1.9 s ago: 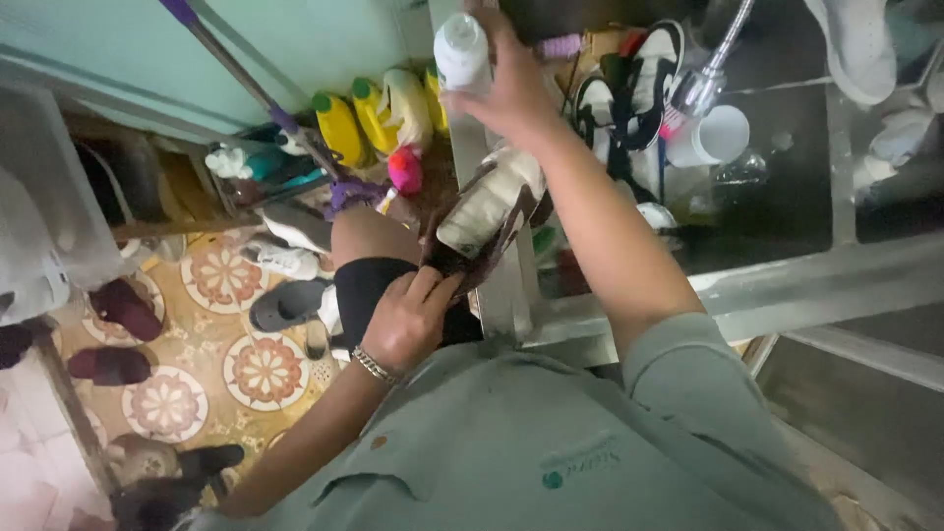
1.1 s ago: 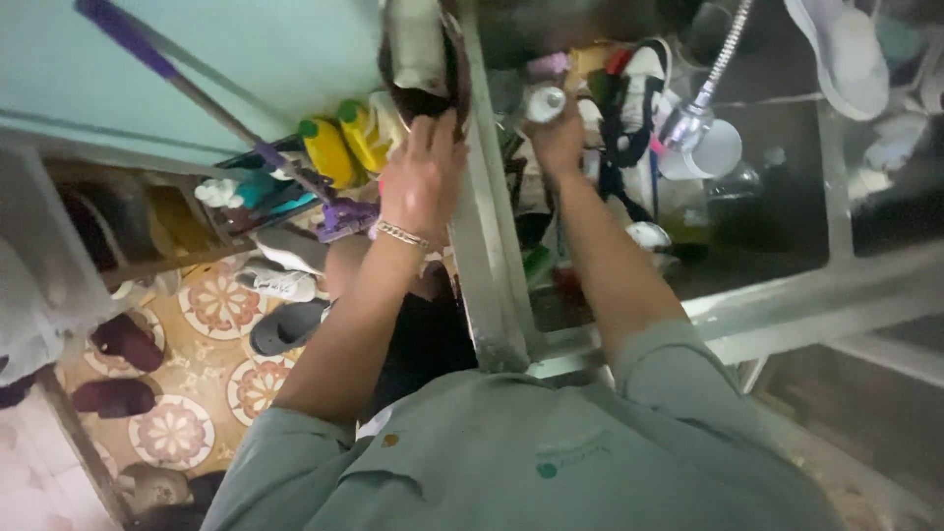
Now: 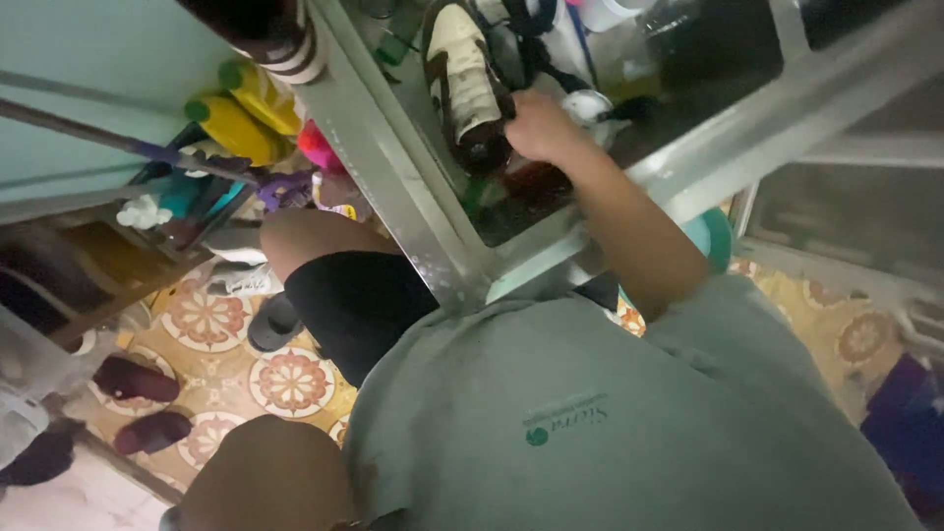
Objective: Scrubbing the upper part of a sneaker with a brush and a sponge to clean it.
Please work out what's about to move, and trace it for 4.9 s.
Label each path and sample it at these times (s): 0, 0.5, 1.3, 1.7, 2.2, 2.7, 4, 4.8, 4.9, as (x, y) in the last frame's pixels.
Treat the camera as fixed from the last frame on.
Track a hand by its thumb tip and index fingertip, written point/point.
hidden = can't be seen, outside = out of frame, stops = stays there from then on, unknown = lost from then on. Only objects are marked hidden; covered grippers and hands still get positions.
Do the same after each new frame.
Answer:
brown and cream sneaker: (466, 86) (516, 172) (455, 257) (453, 250) (453, 258) (440, 295) (498, 269) stops
red scrub brush: (531, 178) hidden hidden (523, 131) (545, 133) (573, 135) (561, 235) (573, 214) (551, 238)
left hand: (419, 220)/(400, 187) (503, 227)/(455, 159) (436, 297)/(423, 307) (433, 298)/(447, 284) (458, 311)/(446, 304) (462, 307)/(460, 322) (525, 267)/(524, 232) (521, 270)/(514, 228) (518, 271)/(518, 236)
right hand: (505, 121)/(506, 137) (542, 231)/(556, 247) (517, 159)/(528, 160) (521, 169)/(531, 168) (574, 156)/(567, 154) (574, 161)/(578, 115) (551, 268)/(553, 239) (558, 240)/(563, 217) (546, 265)/(550, 245)

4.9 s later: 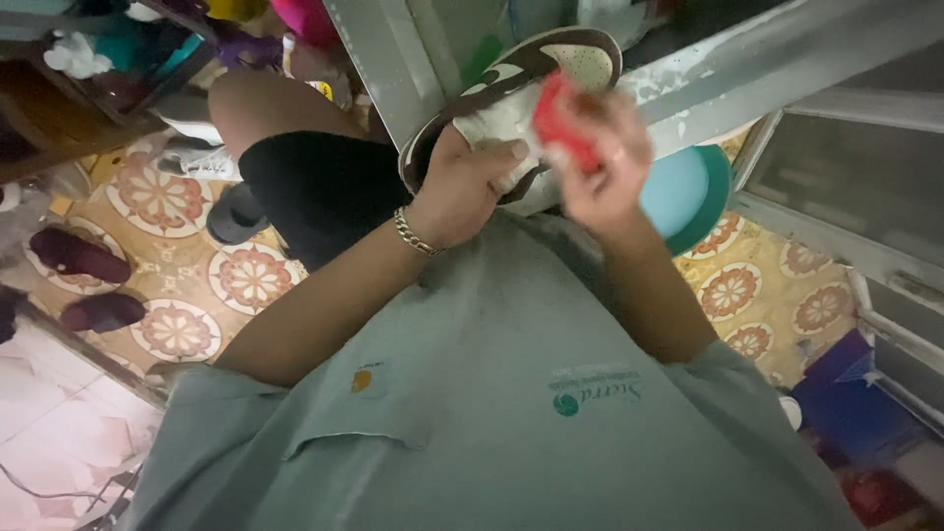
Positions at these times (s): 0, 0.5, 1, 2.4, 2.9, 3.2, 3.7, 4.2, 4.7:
red scrub brush: (565, 124) (595, 97) (594, 105) (549, 101) (504, 153) (508, 153) (500, 164) (563, 98) (587, 102)
left hand: (526, 144)/(532, 102) (526, 148)/(532, 89) (522, 152)/(527, 97) (526, 169)/(540, 150) (534, 165)/(547, 130) (535, 163)/(546, 118) (535, 174)/(542, 111) (532, 174)/(537, 105) (492, 123)/(533, 118)
right hand: (560, 142)/(569, 118) (582, 116)/(592, 88) (586, 119)/(591, 89) (551, 125)/(541, 101) (492, 187)/(491, 146) (501, 190)/(490, 146) (506, 197)/(490, 162) (560, 130)/(565, 88) (569, 132)/(571, 95)

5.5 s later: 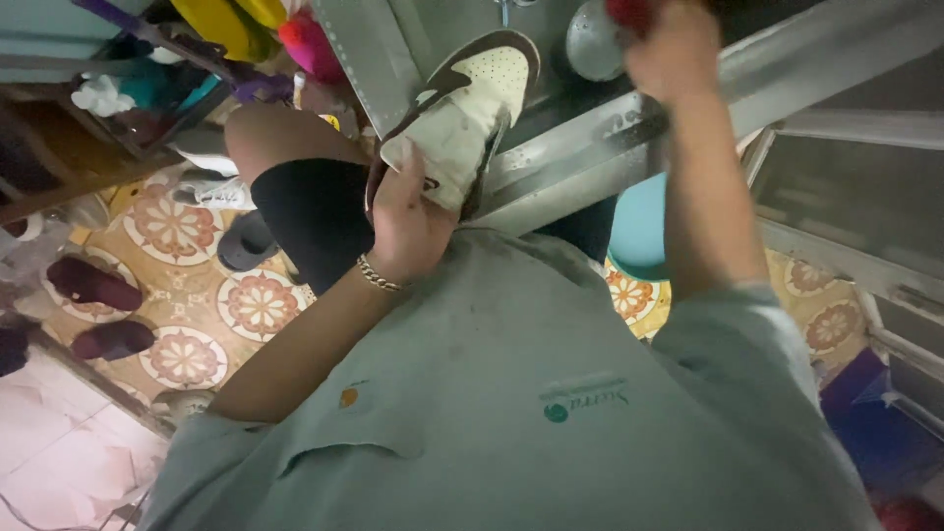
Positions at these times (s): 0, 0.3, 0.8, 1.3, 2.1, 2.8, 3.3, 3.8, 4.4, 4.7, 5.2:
brown and cream sneaker: (454, 130) (449, 130) (476, 121) (493, 121) (496, 113) (491, 121) (497, 106) (493, 119) (497, 122) stops
red scrub brush: (630, 15) (627, 28) (622, 57) (549, 118) (497, 197) (528, 145) (487, 199) (551, 98) (549, 96) (548, 114) (528, 88)
left hand: (412, 146)/(433, 113) (449, 154)/(451, 113) (450, 134)/(473, 108) (477, 100)/(524, 78) (466, 114)/(510, 111) (463, 112)/(504, 94) (461, 112)/(506, 129) (474, 114)/(522, 90) (472, 111)/(521, 92) (477, 148)/(517, 104) (495, 155)/(528, 149)
right hand: (621, 34)/(631, 17) (594, 72)/(593, 65) (691, 72)/(651, 21) (559, 75)/(567, 94) (503, 162)/(504, 168) (526, 106)/(527, 104) (474, 163)/(480, 168) (571, 45)/(580, 64) (565, 36)/(584, 74) (564, 63)/(564, 84) (538, 27)/(561, 66)

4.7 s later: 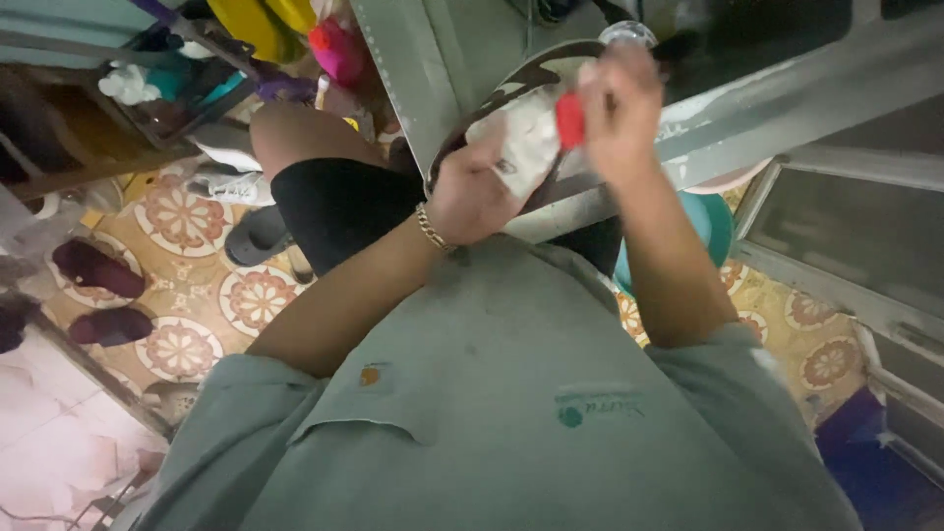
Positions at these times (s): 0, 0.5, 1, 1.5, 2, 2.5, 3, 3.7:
brown and cream sneaker: (519, 130) (520, 129) (517, 116) (520, 119) (516, 124) (518, 109) (518, 103) (521, 88)
red scrub brush: (574, 118) (557, 91) (513, 169) (539, 152) (580, 116) (629, 59) (658, 25) hidden
left hand: (503, 146)/(545, 106) (516, 158)/(547, 155) (543, 189)/(550, 128) (501, 129)/(543, 108) (486, 117)/(529, 101) (431, 129)/(478, 102) (442, 114)/(496, 82) (546, 106)/(548, 52)
right hand: (594, 70)/(592, 90) (574, 32)/(591, 72) (518, 121)/(519, 140) (566, 116)/(545, 119) (588, 88)/(571, 102) (726, 15)/outside (665, 54)/(691, 24) (606, 72)/(624, 29)

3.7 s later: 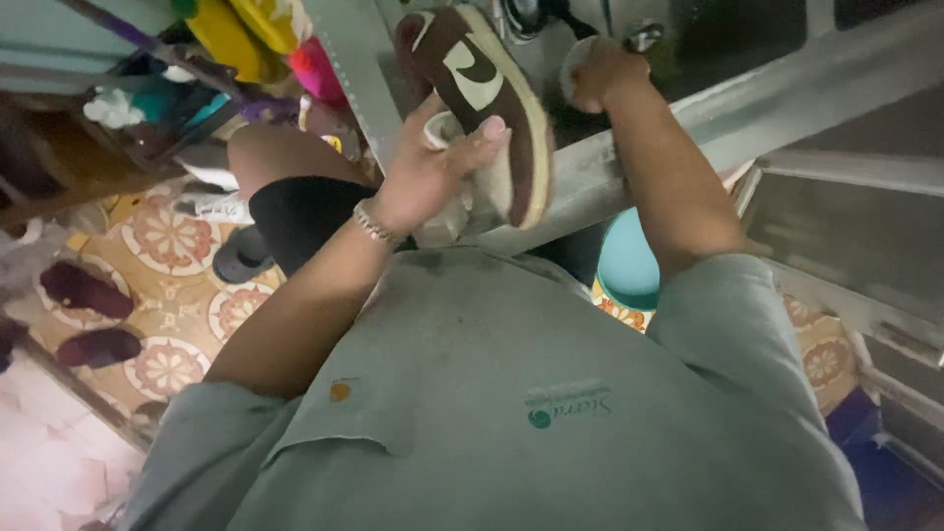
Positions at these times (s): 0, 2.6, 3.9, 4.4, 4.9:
brown and cream sneaker: (476, 111) (482, 159) stops
red scrub brush: hidden hidden (562, 136) (534, 177) (495, 214)
left hand: (500, 128)/(501, 76) (494, 184)/(499, 159) (484, 172)/(476, 153) (485, 176)/(468, 178) (490, 176)/(479, 177)

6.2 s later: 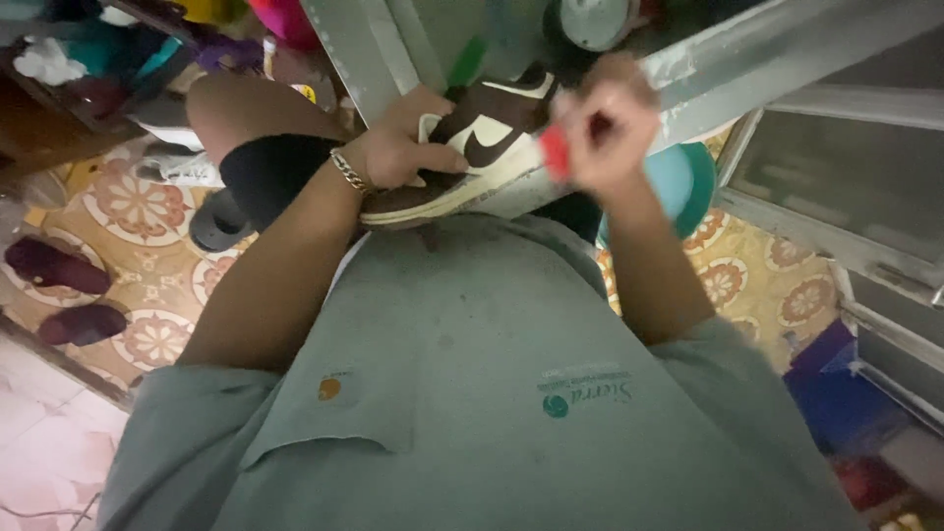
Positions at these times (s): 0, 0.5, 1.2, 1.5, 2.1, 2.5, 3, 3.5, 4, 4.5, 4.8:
brown and cream sneaker: (465, 152) (473, 148) (477, 150) (516, 139) (521, 109) (511, 102) stops
red scrub brush: (559, 150) (593, 116) (641, 44) outside outside (628, 164) (669, 143) (682, 144) (616, 208) (687, 153) (677, 160)
left hand: (477, 162)/(437, 160) (475, 162)/(437, 162) (468, 155)/(473, 91) (484, 162)/(542, 69) (571, 150)/(624, 31) (607, 127)/(653, 52) (611, 126)/(665, 58) (591, 140)/(680, 60) (608, 139)/(687, 67) (586, 140)/(691, 69) (611, 146)/(687, 70)
right hand: (569, 92)/(579, 125) (596, 73)/(608, 112) (675, 2)/(676, 12) outside/(603, 2) (678, 4)/outside (669, 103)/(673, 119) (692, 96)/(681, 125) (713, 92)/(705, 124) (670, 143)/(655, 158) (716, 102)/(706, 139) (703, 113)/(689, 149)

